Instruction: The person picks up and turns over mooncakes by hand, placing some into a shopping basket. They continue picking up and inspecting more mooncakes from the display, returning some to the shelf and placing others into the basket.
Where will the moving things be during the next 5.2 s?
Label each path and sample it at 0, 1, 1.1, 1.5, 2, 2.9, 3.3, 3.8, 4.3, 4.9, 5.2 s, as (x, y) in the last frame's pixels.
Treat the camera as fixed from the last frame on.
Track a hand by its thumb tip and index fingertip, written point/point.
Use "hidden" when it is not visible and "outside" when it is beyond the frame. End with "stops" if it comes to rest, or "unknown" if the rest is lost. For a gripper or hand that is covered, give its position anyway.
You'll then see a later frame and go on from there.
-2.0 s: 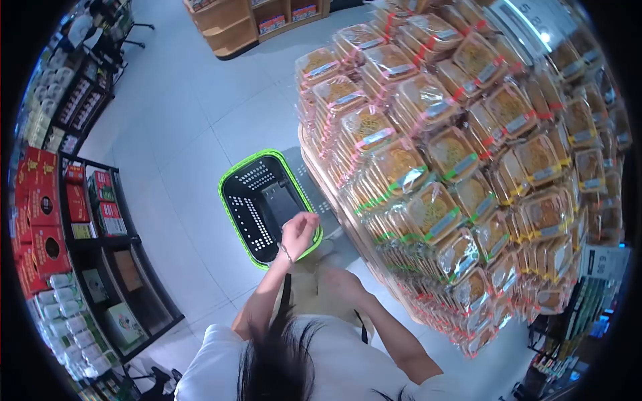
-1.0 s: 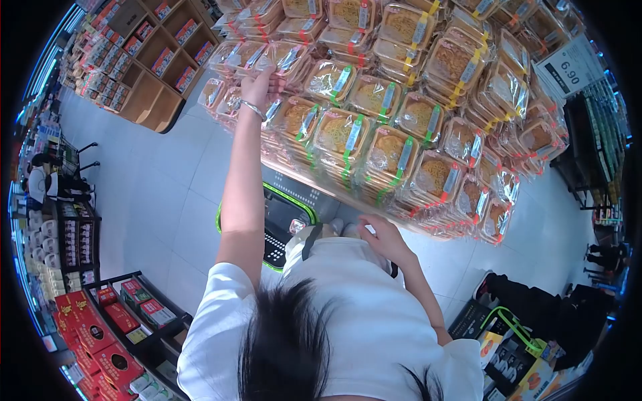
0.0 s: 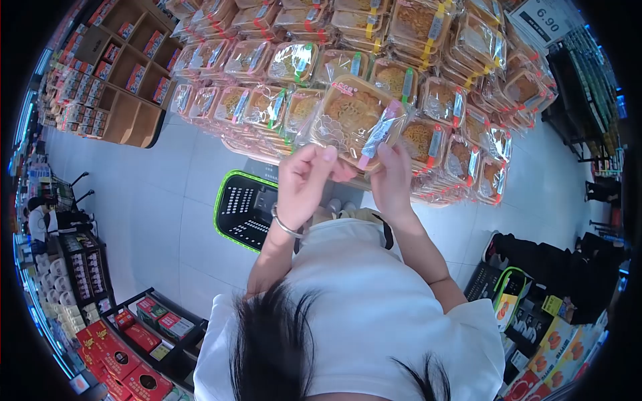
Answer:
pink-label packaged mooncake: (358, 122) (356, 154) (351, 155) (355, 160) (368, 163) (381, 155) (391, 156) (376, 154) (303, 143) (326, 144) (352, 149)
left hand: (332, 148)/(336, 168) (330, 155)/(320, 126) (324, 158)/(316, 129) (328, 163)/(318, 134) (332, 163)/(331, 135) (346, 147)/(347, 126) (362, 156)/(358, 125) (341, 150)/(344, 128) (293, 131)/(362, 141) (308, 135)/(349, 131) (322, 126)/(332, 127)
right hand: (381, 147)/(371, 124) (410, 165)/(382, 144) (408, 166)/(379, 146) (397, 173)/(381, 159) (410, 174)/(395, 160) (423, 164)/(410, 146) (435, 166)/(420, 146) (417, 166)/(404, 145) (396, 177)/(384, 157) (388, 175)/(379, 151) (378, 167)/(373, 143)

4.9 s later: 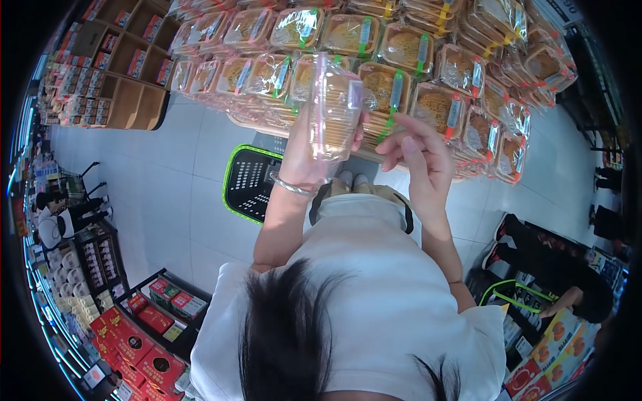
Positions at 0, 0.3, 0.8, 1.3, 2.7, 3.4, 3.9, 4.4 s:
pink-label packaged mooncake: (335, 110) (364, 116) (376, 117) (375, 119) (374, 130) (373, 128) (378, 123) (380, 121)
left hand: (313, 98)/(361, 95) (329, 88)/(341, 90) (334, 107)/(339, 87) (334, 111)/(337, 89) (327, 127)/(327, 101) (327, 125)/(326, 98) (343, 135)/(335, 94) (346, 141)/(336, 91)
right hand: (406, 143)/(396, 117) (395, 134)/(389, 108) (412, 132)/(393, 117) (412, 134)/(391, 119) (409, 147)/(389, 135) (408, 144)/(388, 133) (413, 140)/(393, 124) (414, 139)/(393, 127)

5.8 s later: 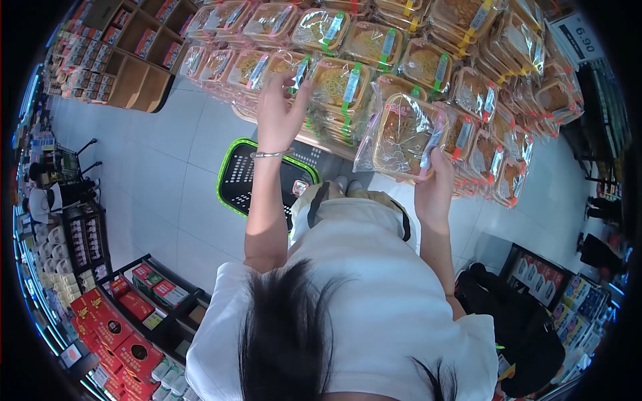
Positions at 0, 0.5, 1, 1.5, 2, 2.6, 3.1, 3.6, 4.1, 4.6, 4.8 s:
pink-label packaged mooncake: (408, 137) (417, 128) (415, 125) (417, 128) (416, 136) (428, 139) (421, 135) (369, 153) (276, 195) (271, 201) (280, 196)
green-label packaged mooncake: (336, 85) (338, 82) (329, 79) (317, 93) (324, 110) (288, 107) (285, 121) (253, 138) (235, 204) (257, 221) (265, 218)
left hand: (307, 84)/(296, 80) (316, 82)/(306, 89) (303, 82)/(301, 91) (289, 104)/(270, 81) (295, 120)/(273, 84) (299, 107)/(351, 93) (291, 120)/(353, 105) (237, 154)/(229, 134) (240, 212)/(238, 201) (265, 226)/(259, 226) (271, 224)/(264, 225)
right hand: (436, 151)/(419, 147) (446, 147)/(426, 147) (443, 144)/(427, 145) (445, 145)/(428, 145) (447, 156)/(430, 145) (453, 156)/(429, 138) (411, 154)/(363, 139) (400, 149)/(374, 136) (295, 184)/(288, 186) (279, 191)/(282, 199) (285, 188)/(288, 194)

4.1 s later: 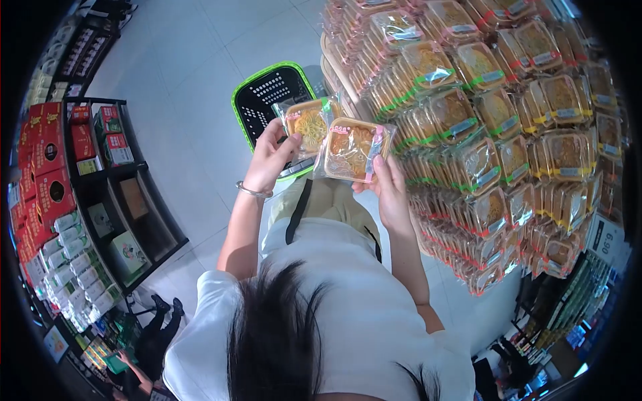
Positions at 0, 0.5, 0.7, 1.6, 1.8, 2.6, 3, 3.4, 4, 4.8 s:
pink-label packaged mooncake: (353, 150) (298, 140) (301, 141) (299, 120) (300, 122) stops
green-label packaged mooncake: (309, 125) (250, 132) (253, 134) (276, 123) (276, 126) (283, 123) stops
red-label packaged mooncake: (304, 143) (304, 143) (304, 143) (304, 143) (304, 143) (303, 146) (286, 137) (277, 114) (446, 131) (514, 220)
left hand: (299, 134)/(299, 121) (273, 157)/(265, 153) (272, 158)/(263, 153) (283, 134)/(278, 134) (284, 136)/(279, 136) (298, 143)/(297, 147) (279, 135)/(276, 136) (264, 115)/(261, 112) (431, 107)/(435, 69) (527, 203)/(527, 182)
right hand: (381, 158)/(367, 152) (313, 138)/(309, 146) (311, 138)/(308, 145) (302, 119)/(305, 117) (303, 121)/(306, 119) (303, 137)/(307, 137) (290, 131)/(290, 131) (288, 106)/(287, 105) (473, 164)/(478, 134) (520, 252)/(525, 232)

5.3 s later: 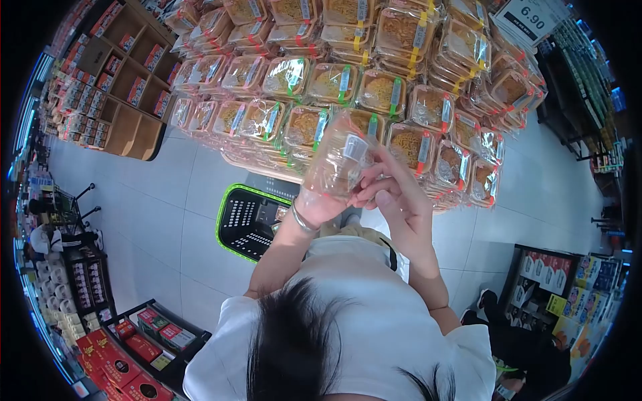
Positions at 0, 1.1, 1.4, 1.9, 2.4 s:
red-label packaged mooncake: (341, 158) (382, 186) (384, 183) (389, 188) (400, 184)
left hand: (332, 142)/(370, 148) (351, 155)/(362, 147) (348, 170)/(352, 150) (351, 193)/(356, 154) (364, 192)/(371, 152)
right hand: (382, 193)/(383, 151) (419, 200)/(407, 176) (409, 190)/(399, 173) (414, 192)/(400, 182) (421, 189)/(416, 175)

